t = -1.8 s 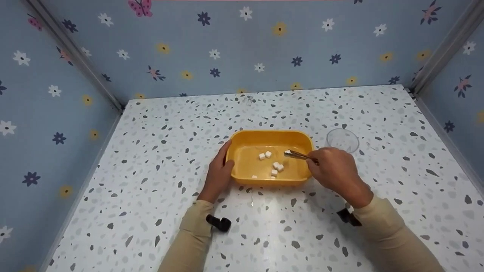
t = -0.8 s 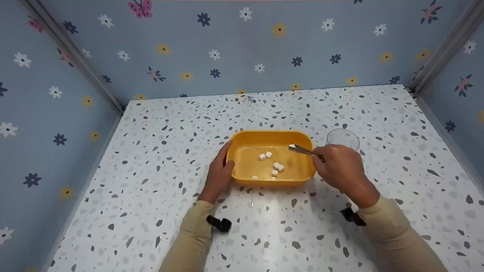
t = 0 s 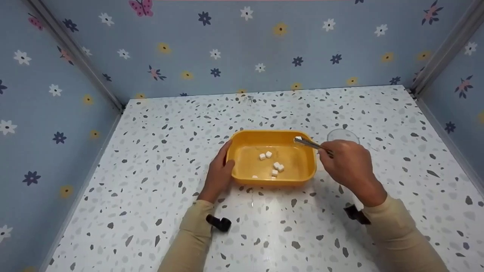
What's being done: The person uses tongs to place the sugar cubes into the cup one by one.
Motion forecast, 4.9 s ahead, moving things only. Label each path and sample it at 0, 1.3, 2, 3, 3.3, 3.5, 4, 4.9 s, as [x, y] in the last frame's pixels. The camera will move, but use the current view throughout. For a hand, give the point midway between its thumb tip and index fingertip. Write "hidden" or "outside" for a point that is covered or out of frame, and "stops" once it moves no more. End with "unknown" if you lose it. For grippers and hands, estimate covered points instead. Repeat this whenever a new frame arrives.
metal tongs: [311, 144] [340, 134] [350, 136] [346, 146] [346, 146] [346, 147] [345, 147] [351, 137]
white sugar cube: [298, 139] [327, 127] [337, 130] hidden hidden hidden hidden hidden
right hand: [315, 147] [344, 137] [356, 139] [351, 146] [351, 147] [351, 147] [350, 147] [354, 136]

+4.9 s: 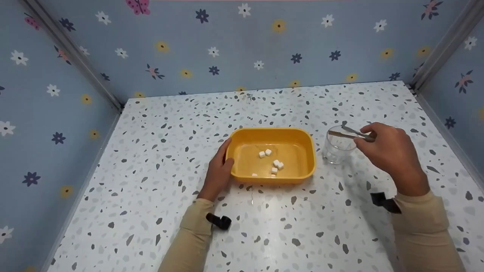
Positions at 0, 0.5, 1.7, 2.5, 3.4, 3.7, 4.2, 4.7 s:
metal tongs: [351, 134] [347, 131] [307, 152] [296, 161] [293, 162] [293, 161] [295, 161] [299, 157]
right hand: [353, 133] [346, 127] [306, 145] [291, 156] [289, 158] [289, 158] [291, 157] [295, 153]

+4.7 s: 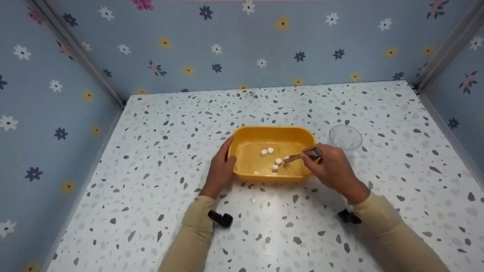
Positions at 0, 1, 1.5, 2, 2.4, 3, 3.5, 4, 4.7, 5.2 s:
metal tongs: [302, 156] [309, 148] [313, 146] [317, 143] [322, 139] [327, 137] [331, 135] [337, 132] [342, 130] [345, 129]
white sugar cube: [287, 159] [292, 150] [296, 146] [299, 143] [304, 139] [307, 136] [311, 134] [316, 131] [327, 127] [333, 124]
right hand: [298, 152] [307, 143] [309, 139] [314, 137] [320, 134] [325, 131] [329, 129] [334, 127] [338, 125] [341, 125]

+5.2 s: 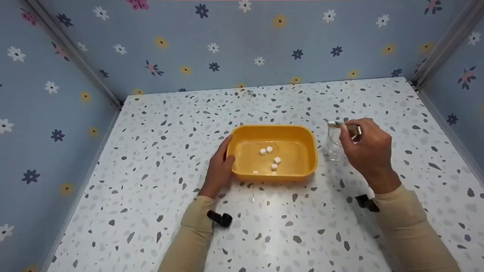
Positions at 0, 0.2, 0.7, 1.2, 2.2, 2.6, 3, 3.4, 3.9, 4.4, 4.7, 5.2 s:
metal tongs: [343, 127] [345, 127] [351, 127] [353, 128] [353, 130] [354, 129] [350, 128] [347, 128] [340, 130] [328, 136] [321, 140] [315, 144]
right hand: [339, 122] [341, 122] [343, 124] [345, 128] [346, 130] [347, 129] [348, 123] [346, 123] [339, 125] [326, 131] [320, 135] [313, 138]

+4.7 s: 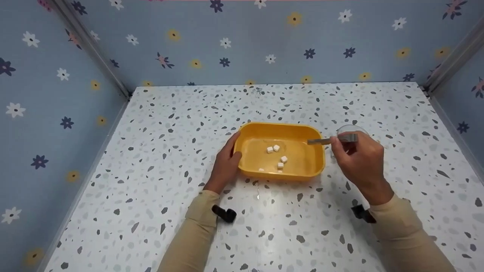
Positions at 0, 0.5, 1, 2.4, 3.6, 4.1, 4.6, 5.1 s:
metal tongs: [331, 141] [325, 145] [316, 149] [299, 159] [297, 164] stops
right hand: [330, 136] [323, 139] [312, 145] [296, 155] [291, 164] stops

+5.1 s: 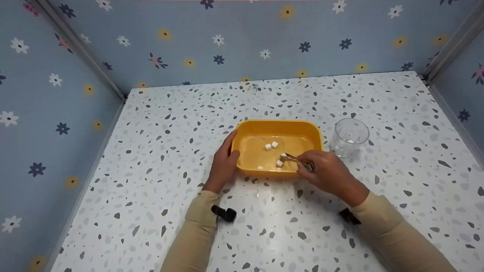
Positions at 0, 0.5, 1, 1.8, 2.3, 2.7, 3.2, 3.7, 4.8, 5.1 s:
metal tongs: [297, 160] [299, 157] [303, 154] [311, 146] [317, 141] [323, 135] [333, 131] [344, 128] [364, 125] [364, 125]
white sugar cube: [284, 155] [286, 154] [290, 150] [298, 140] [303, 134] [309, 127] [317, 121] [326, 118] hidden hidden
right hand: [293, 161] [296, 158] [301, 154] [309, 146] [316, 141] [324, 136] [332, 131] [345, 127] [367, 120] [368, 121]

